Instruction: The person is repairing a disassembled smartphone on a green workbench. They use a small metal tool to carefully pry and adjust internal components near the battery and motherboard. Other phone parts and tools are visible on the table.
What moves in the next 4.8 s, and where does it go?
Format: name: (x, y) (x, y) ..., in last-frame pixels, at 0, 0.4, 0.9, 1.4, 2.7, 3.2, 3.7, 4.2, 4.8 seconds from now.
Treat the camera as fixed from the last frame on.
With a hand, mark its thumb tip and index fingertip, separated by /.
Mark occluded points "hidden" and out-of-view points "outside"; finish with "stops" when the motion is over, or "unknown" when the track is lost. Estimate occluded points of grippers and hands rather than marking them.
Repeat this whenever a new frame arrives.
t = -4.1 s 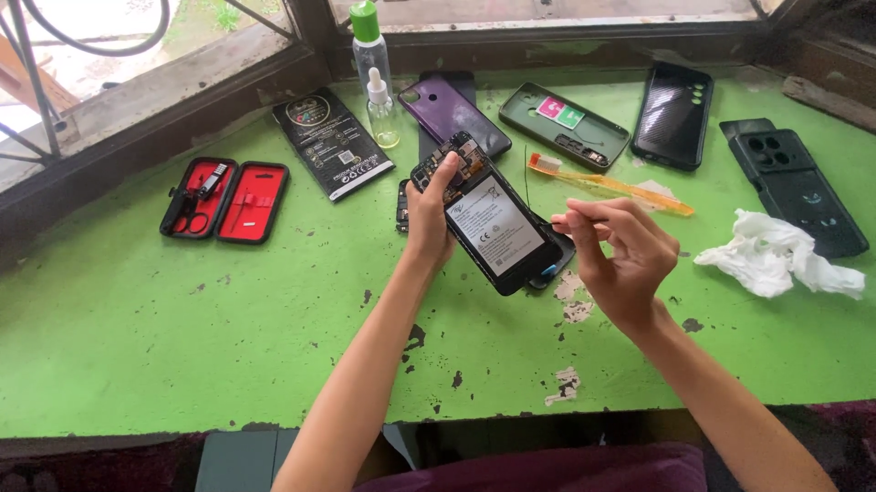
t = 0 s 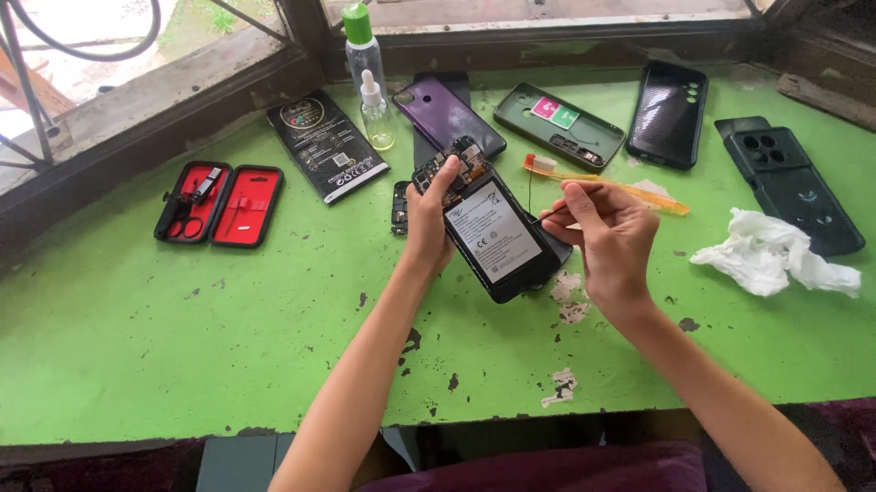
thin metal pry tool: (564, 206) (562, 216) (564, 214) (567, 213) (563, 218) (560, 220) (560, 223) (561, 224) (554, 230)
right hand: (570, 187)/(565, 190) (562, 206)/(560, 202) (566, 207)/(566, 200) (570, 197)/(570, 193) (564, 205)/(564, 198) (562, 206)/(564, 200) (560, 209)/(559, 202) (560, 211)/(558, 204) (556, 222)/(555, 216)

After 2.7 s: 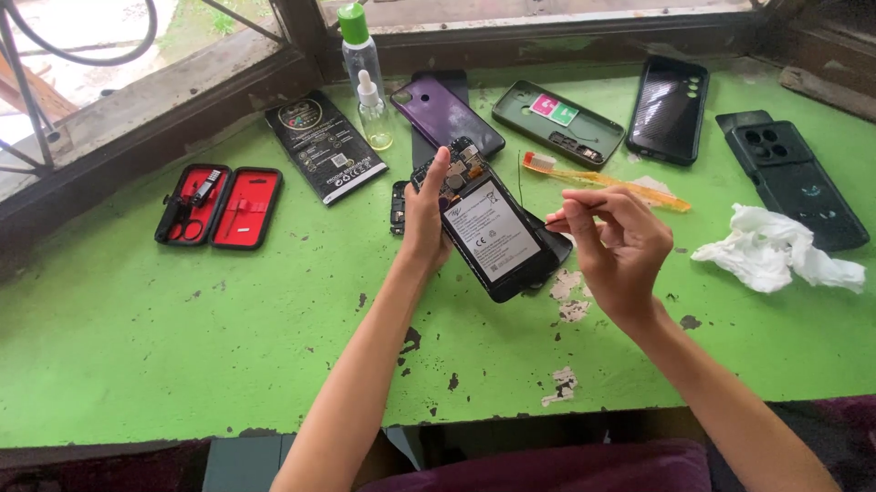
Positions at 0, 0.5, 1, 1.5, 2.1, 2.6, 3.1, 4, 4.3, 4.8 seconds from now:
thin metal pry tool: (561, 217) (559, 219) (558, 222) (560, 223) (552, 229) (558, 215) (574, 211) hidden hidden (510, 170)
left hand: (441, 169)/(453, 186) (452, 172)/(452, 189) (475, 174)/(465, 189) (474, 181)/(466, 191) (471, 180)/(462, 192) (469, 181)/(460, 193) (472, 176)/(470, 191) (441, 157)/(471, 190) (444, 157)/(473, 193) (437, 153)/(469, 177)
right hand: (563, 203)/(562, 196) (561, 205)/(563, 198) (558, 208)/(557, 201) (558, 210)/(556, 203) (555, 221)/(554, 215) (562, 197)/(559, 198) (588, 194)/(569, 185) (457, 212)/(454, 204) (461, 218)/(459, 208) (482, 198)/(483, 189)

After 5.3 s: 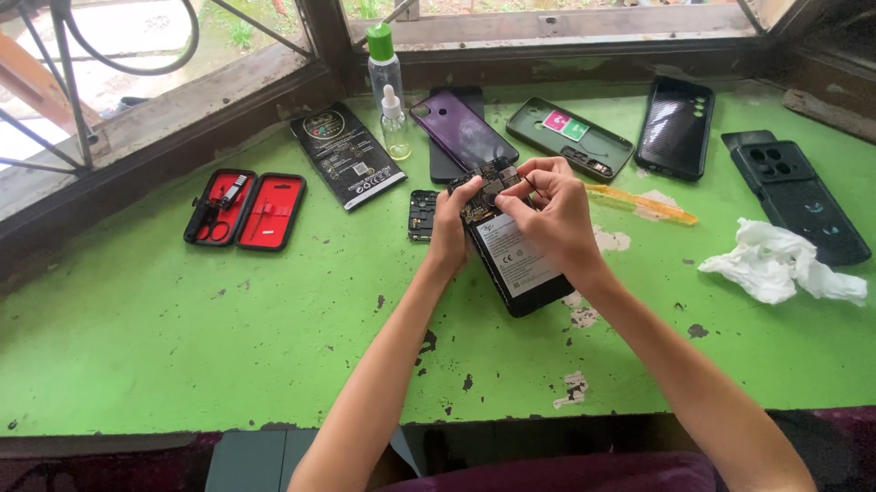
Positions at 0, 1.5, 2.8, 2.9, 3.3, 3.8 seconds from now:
left hand: (479, 178)/(488, 194) (486, 199)/(483, 200) stops
right hand: (503, 201)/(501, 200) (507, 206)/(509, 192) (514, 194)/(508, 185) (518, 190)/(510, 181) (514, 199)/(509, 187) (516, 199)/(514, 193)

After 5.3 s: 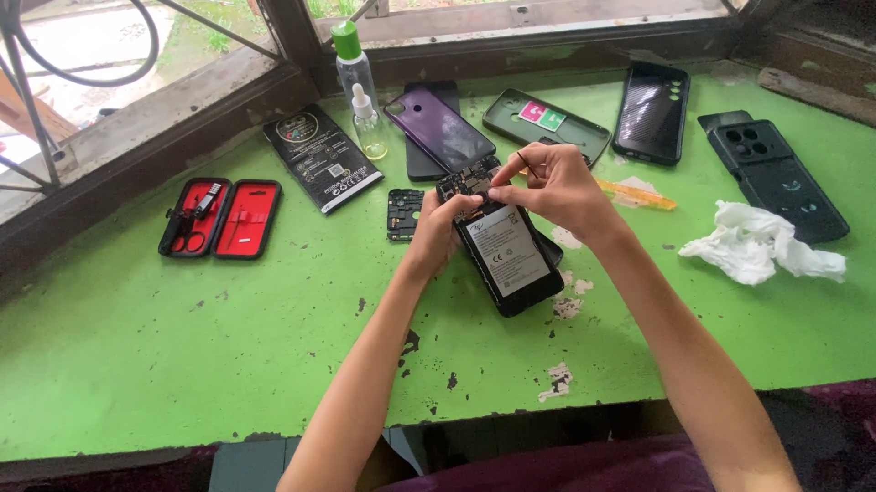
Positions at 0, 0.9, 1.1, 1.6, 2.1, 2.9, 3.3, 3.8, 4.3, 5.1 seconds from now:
left hand: (472, 197)/(467, 195) (489, 192)/(477, 198) (490, 190)/(479, 196) (479, 199)/(472, 201) (479, 196)/(471, 197) (466, 200)/(456, 202) (468, 190)/(459, 194) (471, 197)/(465, 192) stops
right hand: (494, 197)/(491, 181) (501, 201)/(504, 183) (503, 198)/(504, 185) (498, 196)/(498, 183) (497, 193)/(503, 169) (496, 197)/(501, 178) (492, 197)/(496, 180) (489, 198)/(491, 183) (492, 199)/(492, 184) (515, 148)/(502, 147)

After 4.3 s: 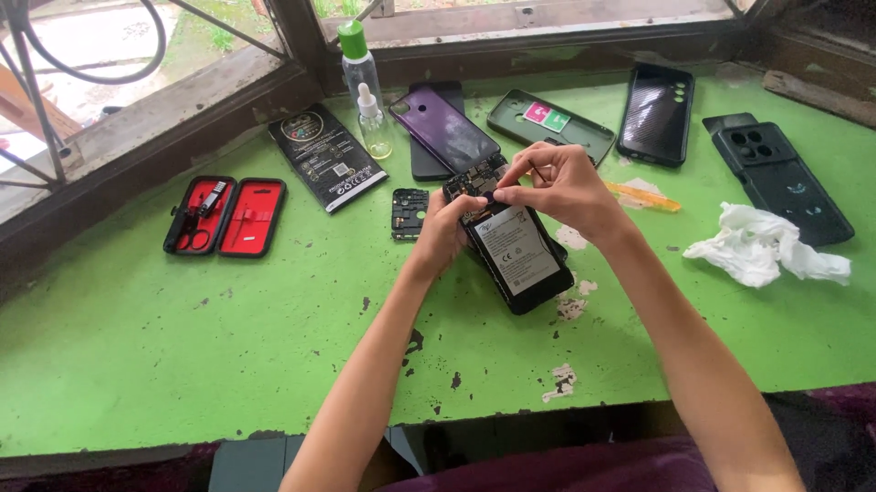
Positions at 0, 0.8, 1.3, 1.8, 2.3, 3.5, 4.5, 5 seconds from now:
opened smartphone with exposed battery: (506, 234) (503, 228) (495, 223) (493, 215) stops
thin metal pry tool: (538, 172) hidden hidden (557, 200) (564, 196) (562, 201) (565, 195) (568, 192)
left hand: (481, 200)/(474, 195) (481, 195)/(473, 198) (475, 193)/(466, 195) (465, 188)/(458, 190) (464, 190)/(457, 192) (464, 188)/(455, 190) (468, 185)/(464, 190) (466, 183)/(462, 190)
right hand: (498, 199)/(498, 184) (522, 148)/(509, 148) (550, 174)/(534, 149) (558, 199)/(553, 179) (563, 189)/(559, 179) (566, 192)/(560, 181) (564, 189)/(561, 177) (569, 185)/(565, 171)

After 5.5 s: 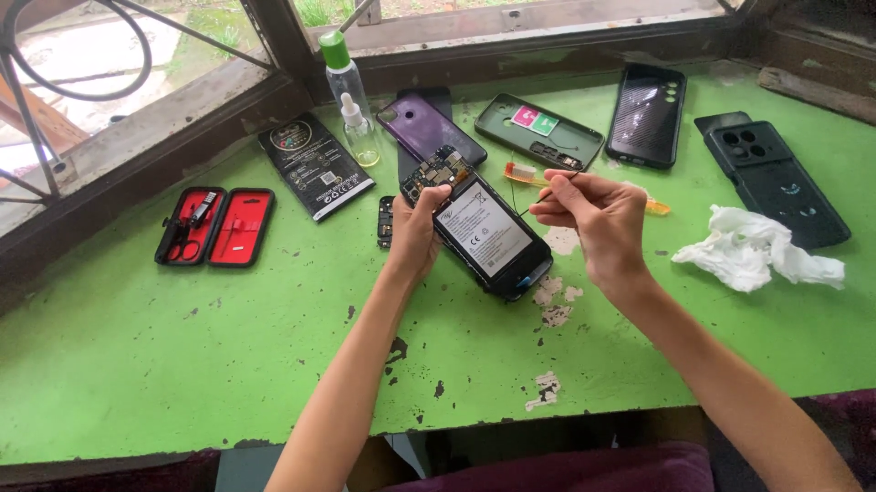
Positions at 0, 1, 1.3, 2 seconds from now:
right hand: (555, 179)/(549, 176) (551, 186)/(544, 185) (550, 192)/(542, 191) (556, 197)/(547, 187)

